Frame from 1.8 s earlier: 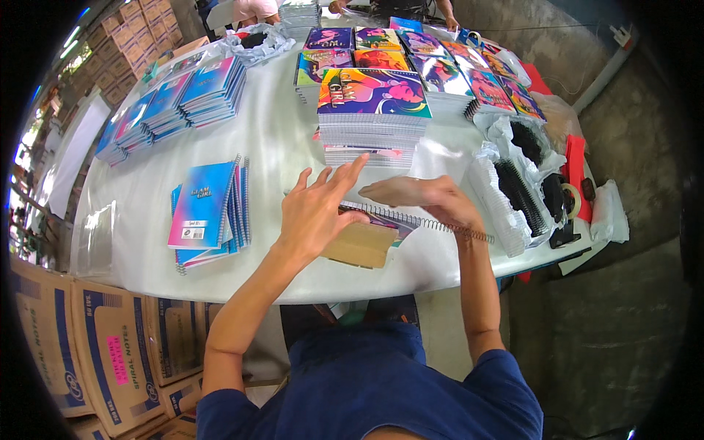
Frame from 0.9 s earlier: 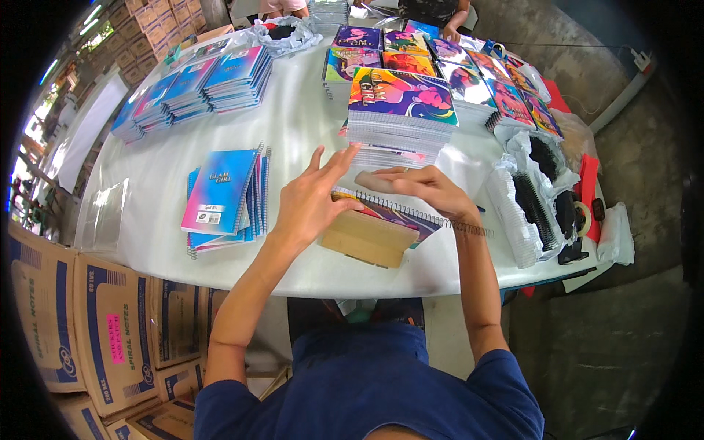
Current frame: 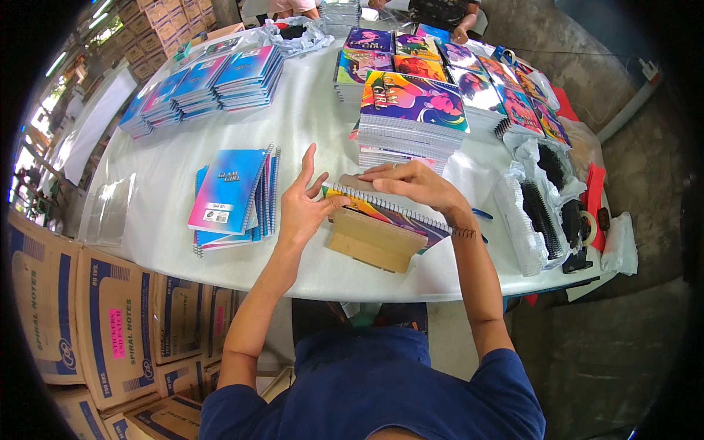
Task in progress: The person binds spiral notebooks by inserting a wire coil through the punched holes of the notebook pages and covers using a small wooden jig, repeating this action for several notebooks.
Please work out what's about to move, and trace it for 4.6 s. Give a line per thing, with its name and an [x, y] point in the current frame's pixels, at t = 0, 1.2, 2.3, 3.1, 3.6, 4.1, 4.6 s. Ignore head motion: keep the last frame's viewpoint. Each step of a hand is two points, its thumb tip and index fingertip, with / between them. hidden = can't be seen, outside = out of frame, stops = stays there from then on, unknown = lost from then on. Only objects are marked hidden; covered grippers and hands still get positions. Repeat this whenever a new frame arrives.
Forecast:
spiral notebook with blue-pink and multicolor covers: [387, 217] [371, 197] [233, 137] [153, 182] [210, 176] [226, 197] [219, 199]
black wire coil: [394, 208] [413, 209] [237, 135] [141, 163] [170, 189] [198, 211] [191, 215]
blue-handled pliers: [480, 219] [445, 263] [468, 216] [471, 221] stops
left hand: [350, 201]/[313, 144] [400, 244]/[409, 210] [222, 166]/[209, 131] [123, 193]/[116, 178] [164, 166]/[171, 144] [214, 167]/[201, 141] [319, 136]/[319, 96]
right hand: [383, 182]/[370, 179] [433, 262]/[439, 240] [470, 215]/[473, 204] [241, 226]/[225, 206] [246, 199]/[226, 180] [455, 112]/[476, 125] [450, 104]/[464, 117]

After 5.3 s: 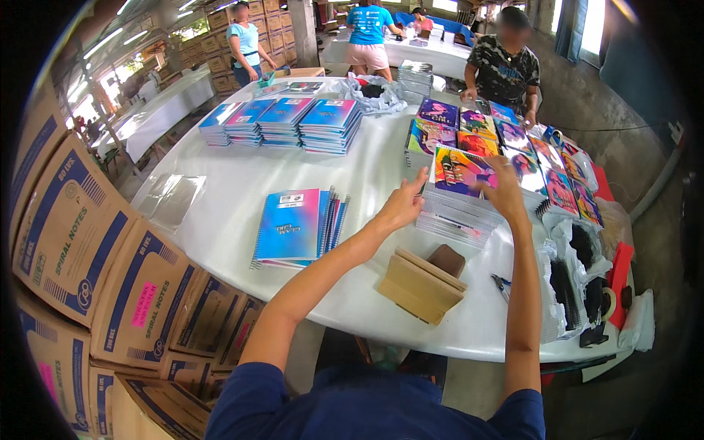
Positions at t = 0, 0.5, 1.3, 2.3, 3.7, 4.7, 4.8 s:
unbound notebook with multicolor cover: [465, 173] [468, 167] [473, 170] [449, 168] [439, 275] [424, 267] [424, 267]
left hand: [421, 202]/[422, 165] [401, 209]/[399, 172] [397, 214]/[396, 177] [410, 164]/[428, 172] [405, 266]/[403, 219] [361, 251]/[348, 218] [360, 251]/[347, 219]
right hand: [476, 187]/[486, 165] [451, 191]/[430, 175] [445, 192]/[426, 173] [457, 164]/[455, 144] [455, 306]/[474, 286] [552, 273]/[553, 260] [551, 274]/[552, 261]

